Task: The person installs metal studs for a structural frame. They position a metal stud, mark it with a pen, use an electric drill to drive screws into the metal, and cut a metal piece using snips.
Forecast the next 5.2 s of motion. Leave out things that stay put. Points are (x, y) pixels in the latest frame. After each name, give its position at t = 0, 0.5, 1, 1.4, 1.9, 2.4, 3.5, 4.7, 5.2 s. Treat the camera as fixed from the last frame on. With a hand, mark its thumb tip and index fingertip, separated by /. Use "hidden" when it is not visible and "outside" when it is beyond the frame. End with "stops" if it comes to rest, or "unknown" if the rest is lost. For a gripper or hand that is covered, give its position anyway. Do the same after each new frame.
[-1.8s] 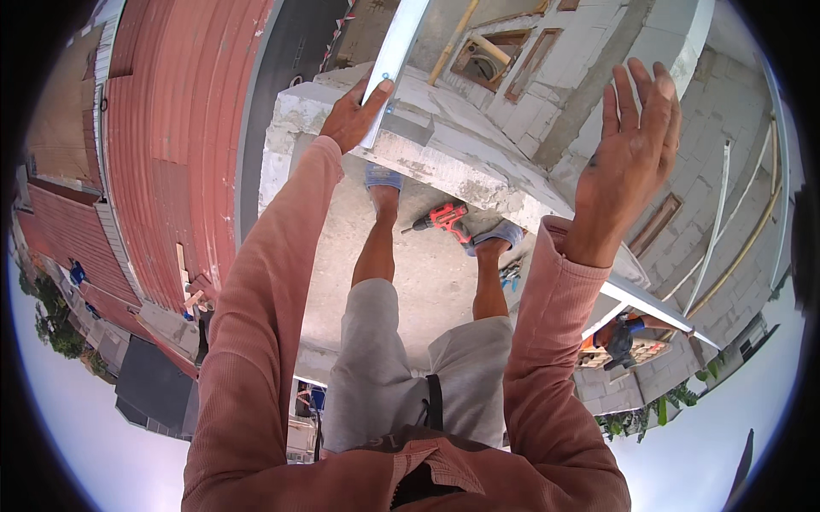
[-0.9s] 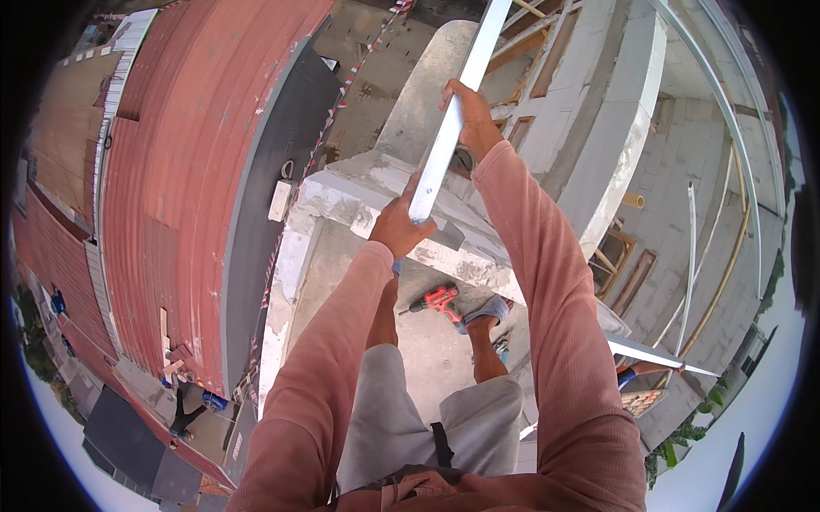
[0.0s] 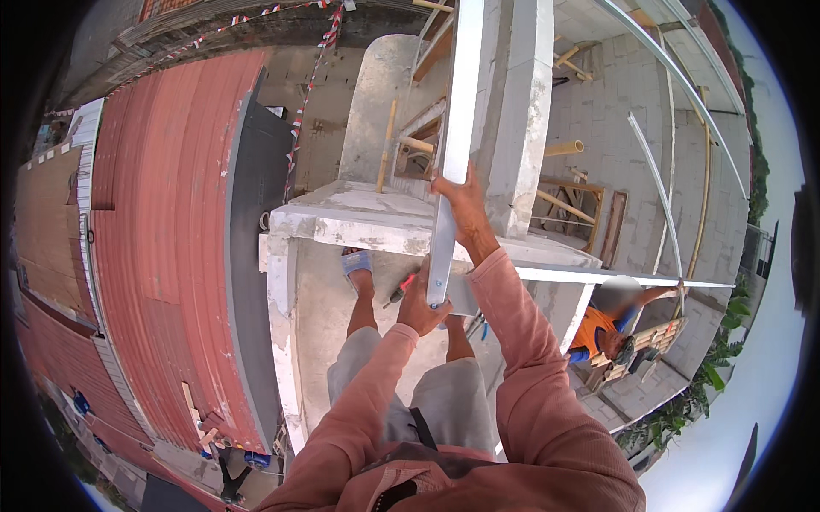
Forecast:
long silver metal stud: (464, 77) (553, 179) (603, 256) (531, 343) (477, 403) (464, 362) (485, 397) (458, 357) (418, 329)
short metal channel piece: (461, 294) (521, 400) (554, 461) (523, 486) (513, 493) (541, 474) (519, 445) (535, 447) (534, 449)
left hand: (445, 302)/(423, 257) (507, 396)/(500, 369) (556, 289)/(545, 280) (552, 322)/(557, 322) (471, 348)/(478, 343) (465, 354)/(475, 357) (476, 355)/(473, 350) (469, 401)/(490, 389) (489, 404)/(499, 397)
right hand: (431, 188)/(444, 160) (520, 354)/(543, 307) (526, 428)/(558, 405) (461, 459)/(488, 440) (466, 469)/(487, 454) (494, 447)/(510, 436) (496, 425)/(508, 419) (430, 431)/(430, 422) (417, 283)/(426, 277)

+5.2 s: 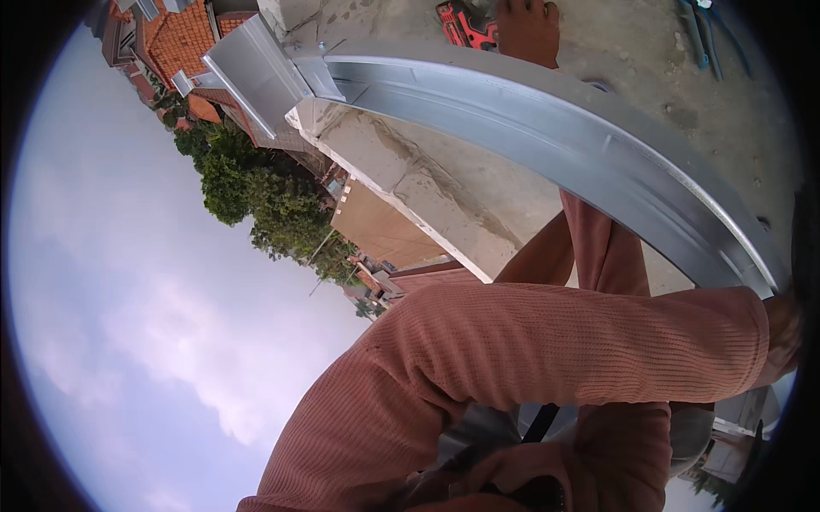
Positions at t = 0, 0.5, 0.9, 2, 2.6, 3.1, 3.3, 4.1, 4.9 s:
long silver metal stud: (512, 109) (573, 128) (688, 204) (780, 353) (760, 349) (756, 348) (756, 337) (768, 354) hidden
red and black cordless drill: (464, 28) (567, 183) (687, 403) (683, 511) hidden hidden hidden hidden hidden
right hand: (498, 21)/outside (589, 223)/(591, 205) (660, 451)/(667, 419) outside/(699, 501) unknown

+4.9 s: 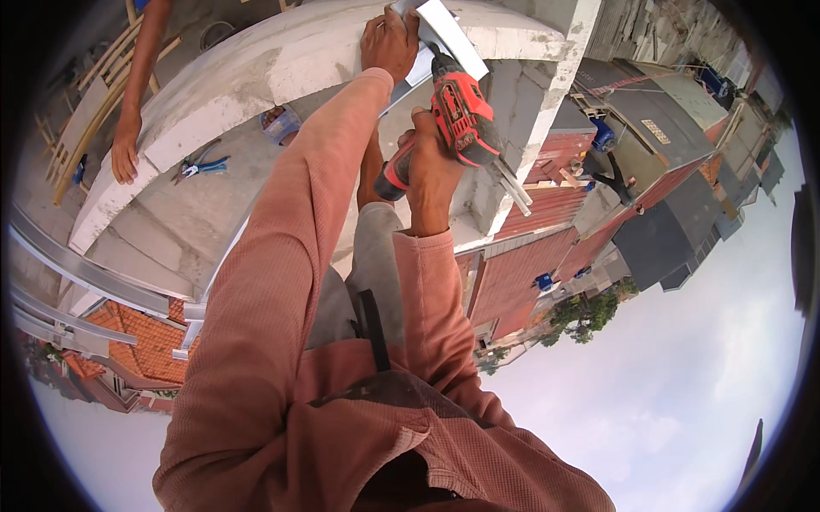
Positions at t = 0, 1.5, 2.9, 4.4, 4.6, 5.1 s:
long silver metal stud: (240, 237) (235, 246) (382, 91) (393, 92) (393, 91) (378, 103)
red and black cordless drill: (459, 118) (453, 153) (460, 168) (455, 137) (453, 139) (441, 169)
short metal channel piece: (448, 36) (458, 46) (461, 65) (467, 61) (466, 63) (455, 71)
left hand: (408, 18)/(391, 18) (406, 22)/(386, 12) (392, 15)/(383, 17) (402, 17)/(390, 16) (400, 19)/(389, 15) (391, 25)/(389, 17)
right hand: (417, 113)/(421, 116) (415, 139)/(428, 134) (429, 155)/(440, 147) (416, 124)/(432, 117) (417, 122)/(422, 126) (409, 154)/(440, 146)

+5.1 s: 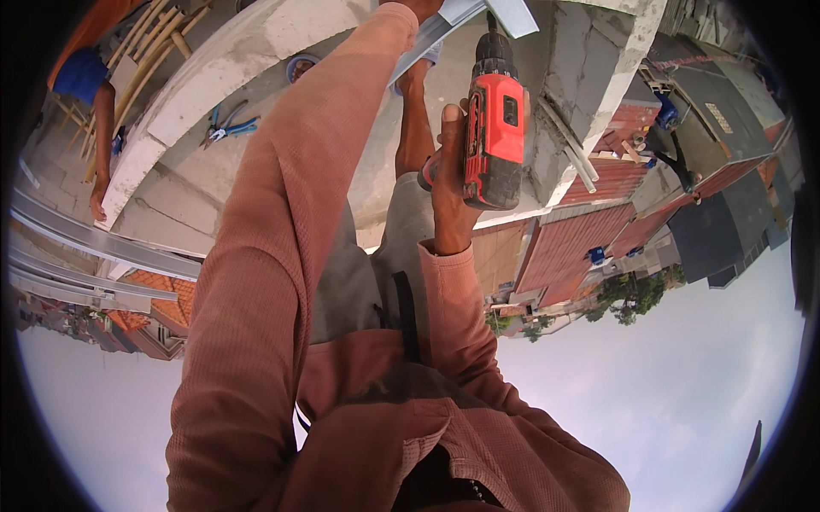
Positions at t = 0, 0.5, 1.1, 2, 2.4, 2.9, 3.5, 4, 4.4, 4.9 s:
long silver metal stud: (416, 51) (373, 105) (381, 107) (364, 115) (365, 118) (362, 119) (365, 119) (361, 118) (354, 131) (360, 128)
red and black cordless drill: (493, 134) (497, 118) (523, 151) (518, 136) (521, 136) (510, 133) (525, 130) (519, 123) (529, 126) (532, 126)
short metal channel piece: (511, 15) (490, 29) (497, 23) (511, 34) (513, 36) (512, 37) (526, 41) (529, 43) (538, 51) (540, 51)
right hand: (449, 113)/(492, 103) (481, 123)/(515, 107) (504, 146)/(497, 132) (486, 122)/(482, 116) (485, 122)/(483, 126) (480, 123)/(489, 114) (509, 116)/(495, 114) (522, 120)/(510, 105) (522, 112)/(513, 104) (528, 112)/(517, 110)

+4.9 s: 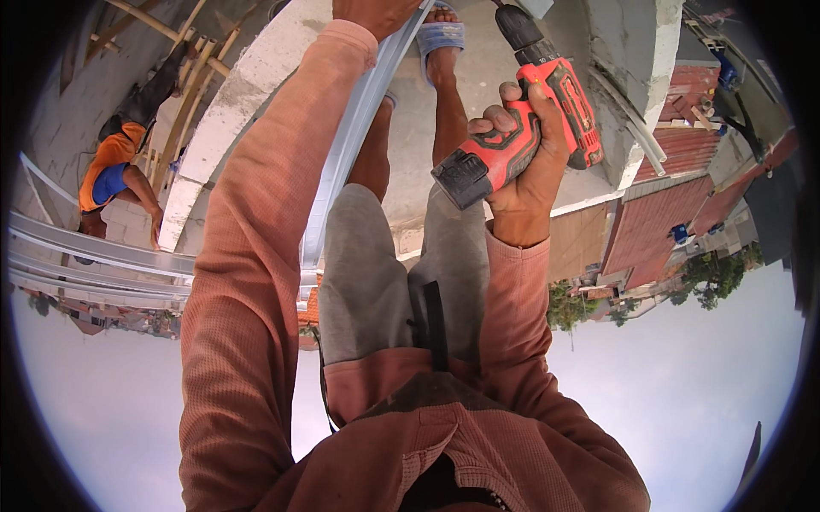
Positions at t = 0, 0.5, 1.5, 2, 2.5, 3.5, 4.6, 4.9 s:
long silver metal stud: (342, 154) (337, 158) (336, 153) (338, 153) (338, 156) (365, 115) (392, 95) (392, 95)
red and black cordless drill: (553, 109) (554, 108) (546, 103) (541, 105) (537, 108) (534, 108) (535, 132) (511, 141)
short metal channel piece: (538, 6) hidden hidden hidden hidden (465, 8) (271, 20) (269, 21)
right hand: (545, 91)/(530, 91) (515, 87)/(510, 76) (512, 85)/(500, 75) (499, 84)/(488, 80) (498, 80)/(481, 74) (503, 111)/(508, 110) (479, 154)/(463, 122) (449, 167)/(436, 138)

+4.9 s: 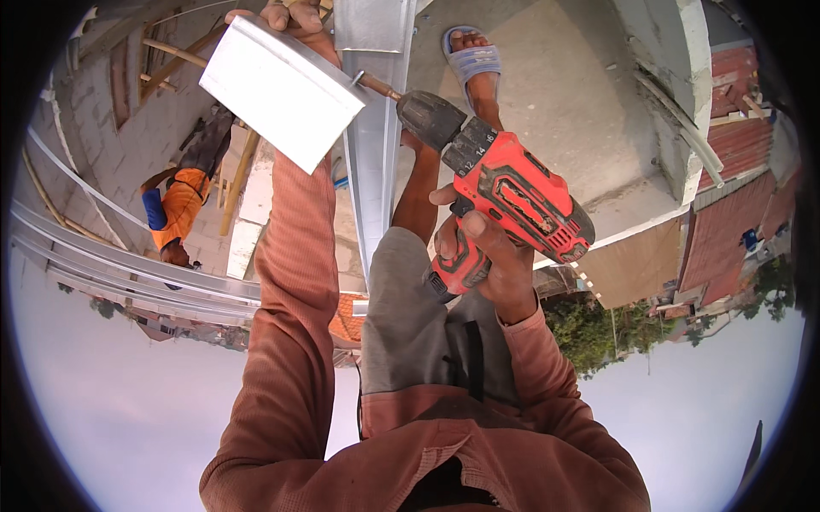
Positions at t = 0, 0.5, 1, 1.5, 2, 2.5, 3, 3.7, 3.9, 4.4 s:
long silver metal stud: (374, 166) (374, 166) (374, 166) (374, 166) (374, 178) (364, 168) (375, 155) (378, 248) stops
red and black cordless drill: (512, 195) (582, 205) (520, 56) (525, 41) (534, 46) stops
short metal channel piece: (282, 92) (321, 58) (429, 55) (445, 59) (443, 41) (496, 32) (509, 31) (365, 71) (356, 76) (344, 94)
left hand: (296, 28)/(295, 16) (331, 3)/outside outside outside outside outside (368, 11)/outside (413, 91)/(389, 28) (433, 85)/(382, 48) (416, 72)/(315, 78)
right hand: (467, 220)/(457, 187) (550, 210)/(547, 178) (515, 75)/(548, 42) (538, 49)/(558, 34) (418, 98)/(434, 71) (485, 91)/(477, 82) (495, 97)/(485, 87) (438, 173)/(439, 150) (431, 158)/(452, 120) (433, 137)/(444, 132)

